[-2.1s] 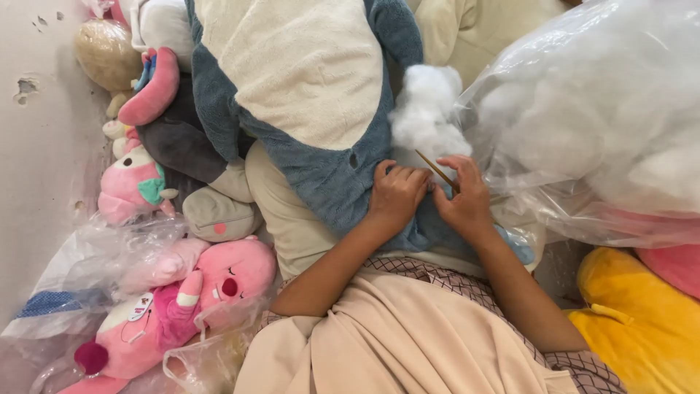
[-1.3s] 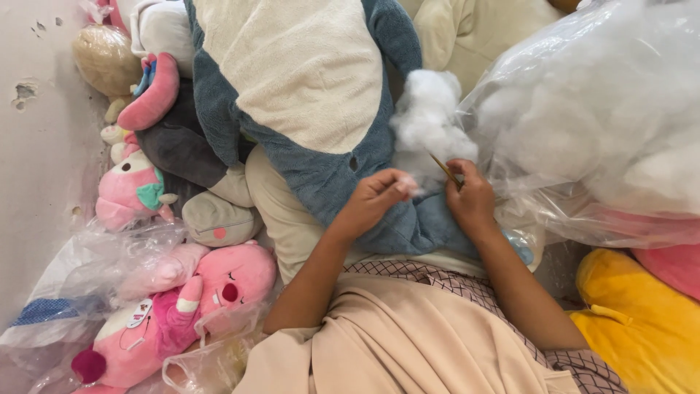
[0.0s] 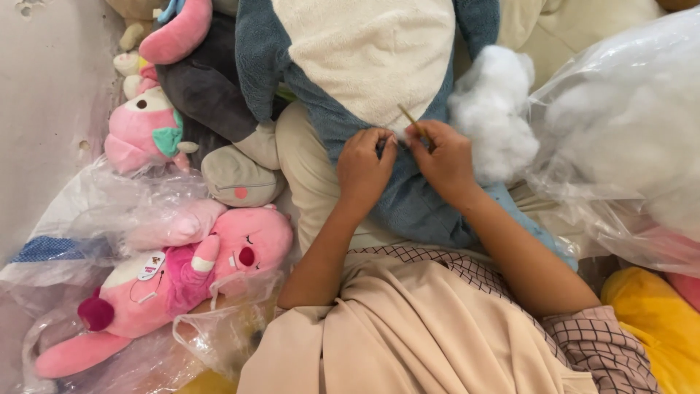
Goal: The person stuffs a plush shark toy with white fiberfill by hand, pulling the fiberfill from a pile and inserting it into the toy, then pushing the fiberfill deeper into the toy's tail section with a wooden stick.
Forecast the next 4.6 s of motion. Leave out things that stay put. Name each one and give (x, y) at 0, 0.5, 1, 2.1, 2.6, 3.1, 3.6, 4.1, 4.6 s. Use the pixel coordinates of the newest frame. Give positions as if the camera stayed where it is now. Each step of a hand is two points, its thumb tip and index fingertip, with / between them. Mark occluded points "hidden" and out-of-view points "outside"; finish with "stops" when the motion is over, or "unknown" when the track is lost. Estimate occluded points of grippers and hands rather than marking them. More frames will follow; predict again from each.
wooden stick: (422, 134) (501, 120) (543, 143) (464, 145) (447, 159) (438, 166) (437, 162) (633, 167) (492, 160)
blue and white plush shark: (372, 85) (370, 86) (371, 85) (372, 85) (376, 84) (375, 82) (376, 82) (386, 85) (393, 75)
left hand: (394, 140)/(390, 140) (391, 137)/(391, 139) (391, 139)/(391, 141) (399, 140)/(399, 143) (401, 139)/(399, 143) (401, 142)/(400, 145) (403, 143)/(402, 145) (443, 150)/(440, 131) (462, 181)/(461, 162)
right hand: (410, 138)/(410, 132) (492, 114)/(469, 108) (543, 144)/(516, 133) (457, 136)/(436, 139) (428, 154)/(420, 147) (417, 158)/(409, 153) (419, 152)/(416, 153) (642, 137)/(613, 150) (474, 181)/(488, 171)

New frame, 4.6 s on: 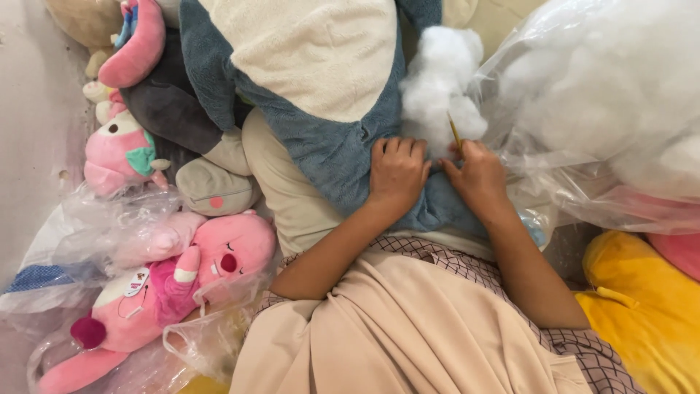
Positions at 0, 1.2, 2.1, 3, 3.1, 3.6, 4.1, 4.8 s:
wooden stick: (457, 140) (444, 149) (459, 184) (423, 152) (414, 148) (363, 134) (457, 132) (388, 150)
blue and white plush shark: (326, 81) (326, 81) (326, 81) (307, 79) (306, 81) (305, 86) (308, 85) (312, 81)
small tuft of white fiberfill: hidden hidden (416, 183) (390, 139) (377, 134) (348, 130) (350, 131) hidden
left hand: (427, 165)/(422, 147) (427, 158)/(429, 146) (431, 158)/(431, 137) (346, 129)/(346, 129) stops
right hand: (443, 163)/(455, 151) (431, 158)/(429, 156) (426, 181)/(427, 177) (399, 142)/(395, 129) (385, 137)/(383, 123) (361, 150)/(351, 110) (454, 124)/(434, 127) (369, 147)/(372, 146)

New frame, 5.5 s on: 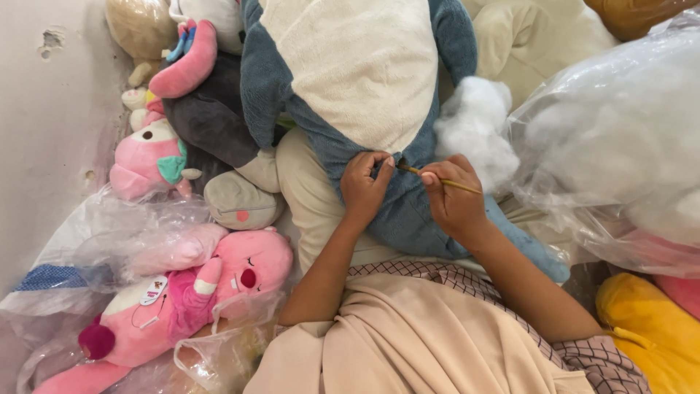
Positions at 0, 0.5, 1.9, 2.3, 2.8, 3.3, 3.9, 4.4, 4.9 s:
wooden stick: (440, 180) (431, 176) (495, 197) (536, 197) (529, 199) (450, 177) (449, 213) (506, 164) (454, 166)
small tuft of white fiberfill: hidden hidden hidden (510, 174) (500, 176) (421, 160) (399, 158) stops
left hand: (391, 156)/(391, 158) (393, 158)/(392, 158) (467, 185)/(467, 175) (465, 185)/(461, 180) (469, 198)/(473, 185) (400, 159)/(386, 159) (390, 152)/(392, 157) stops
right hand: (423, 175)/(420, 175) (416, 169)/(416, 176) (473, 175)/(476, 172) (513, 177)/(514, 172) (505, 176)/(506, 175) (423, 169)/(427, 162) (409, 166)/(402, 158) (499, 145)/(468, 161) (423, 154)/(422, 162)

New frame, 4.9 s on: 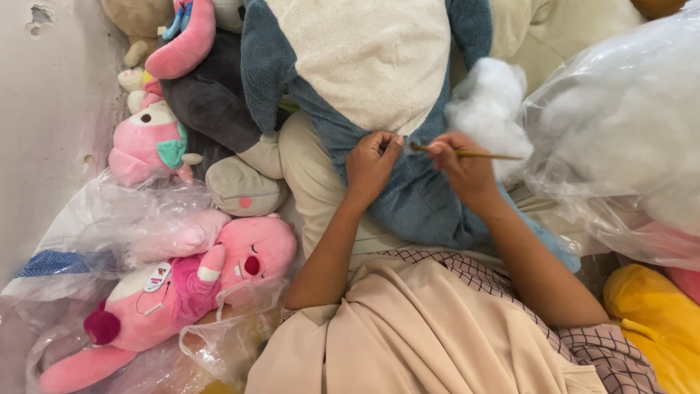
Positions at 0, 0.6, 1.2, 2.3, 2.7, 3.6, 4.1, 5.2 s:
wooden stick: (466, 153) (487, 142) (518, 151) (452, 162) (547, 140) (554, 159) (556, 150) (552, 172)
blue and white plush shark: (373, 91) (371, 88) (372, 92) (373, 83) (374, 74) (377, 88) stops
left hand: (399, 137)/(400, 143) (399, 138)/(400, 143) (398, 136)/(399, 142) (406, 140)/(403, 146) (422, 142)/(415, 128) (480, 165)/(484, 163) (482, 169)/(487, 156) (493, 172)/(501, 168)
right hand: (434, 141)/(432, 149) (460, 135)/(454, 140) (493, 138)/(479, 147) (423, 158)/(424, 155) (533, 132)/(525, 131) (531, 158)/(531, 157) (527, 162)/(526, 157) (519, 172)/(520, 172)

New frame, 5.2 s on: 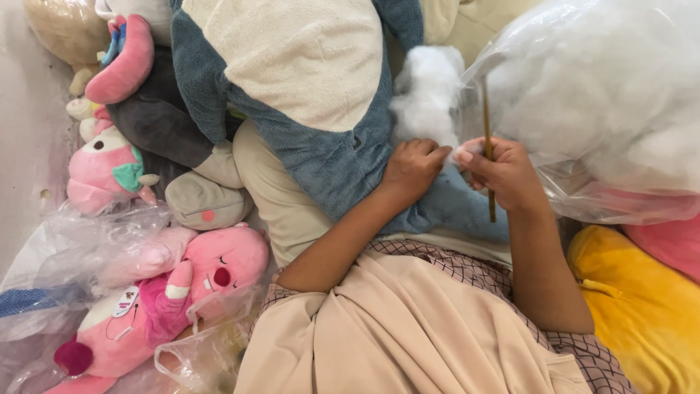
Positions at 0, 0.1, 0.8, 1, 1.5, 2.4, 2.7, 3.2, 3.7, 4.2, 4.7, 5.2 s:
wooden stick: (488, 149) (497, 146) (369, 126) (359, 124) (411, 118) (472, 122) (419, 135) (410, 139) (377, 180) (393, 155) (488, 119) (461, 134)
small tuft of white fiberfill: (459, 154) (465, 159) (362, 139) (349, 134) (350, 139) (350, 139) (344, 137) hidden hidden hidden hidden hidden
left hand: (442, 155)/(449, 150) (438, 161)/(443, 158) (350, 138)/(342, 139) (340, 134)/(340, 137) (335, 131)/(338, 134) (334, 132)/(338, 134) (334, 133)/(338, 136) (337, 133)/(339, 136) (337, 135)/(341, 138) (341, 137)/(343, 141) (345, 135)/(342, 133) (446, 157)/(449, 145)
right hand: (458, 153)/(459, 153) (470, 155)/(467, 153) (367, 137)/(364, 129) (360, 138)/(361, 132) (397, 116)/(378, 111) (439, 119)/(416, 126) (392, 131)/(380, 132) (376, 138)/(379, 131) (349, 158)/(348, 159) (364, 152)/(363, 151) (458, 148)/(470, 132) (448, 153)/(453, 150)

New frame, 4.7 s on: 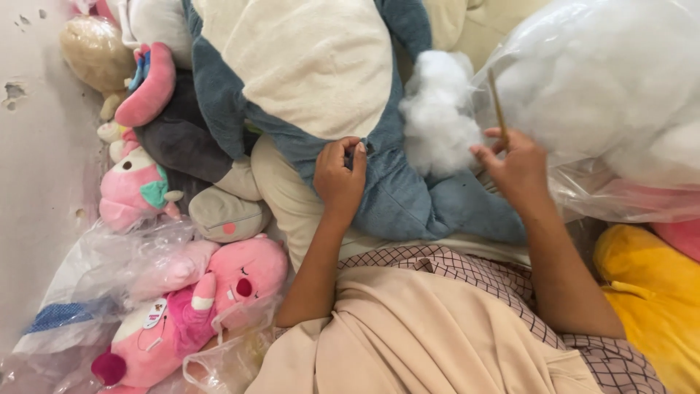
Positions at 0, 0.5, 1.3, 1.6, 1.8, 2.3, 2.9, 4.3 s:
wooden stick: (501, 123) (474, 139) (465, 146) (460, 148) (474, 165) (464, 134) (366, 144) (397, 170)
blue and white plush shark: (323, 96) (322, 94) (322, 94) (322, 94) (322, 94) (322, 94) (325, 107) (322, 111)
small tuft of white fiberfill: hidden hidden (454, 163) (456, 165) (450, 174) (432, 150) (362, 150) hidden
left hand: (359, 146)/(356, 144) (460, 162)/(463, 150) (456, 165)/(450, 158) (457, 166)/(450, 163) (455, 169)/(450, 168) (381, 147)/(379, 133) (348, 146)/(350, 153) (353, 149)/(351, 156)
right hand: (472, 153)/(484, 136) (462, 158)/(467, 155) (461, 162)/(468, 162) (459, 162)/(468, 164) (453, 172)/(456, 174) (439, 143)/(436, 139) (365, 157)/(365, 147) (371, 168)/(368, 163)

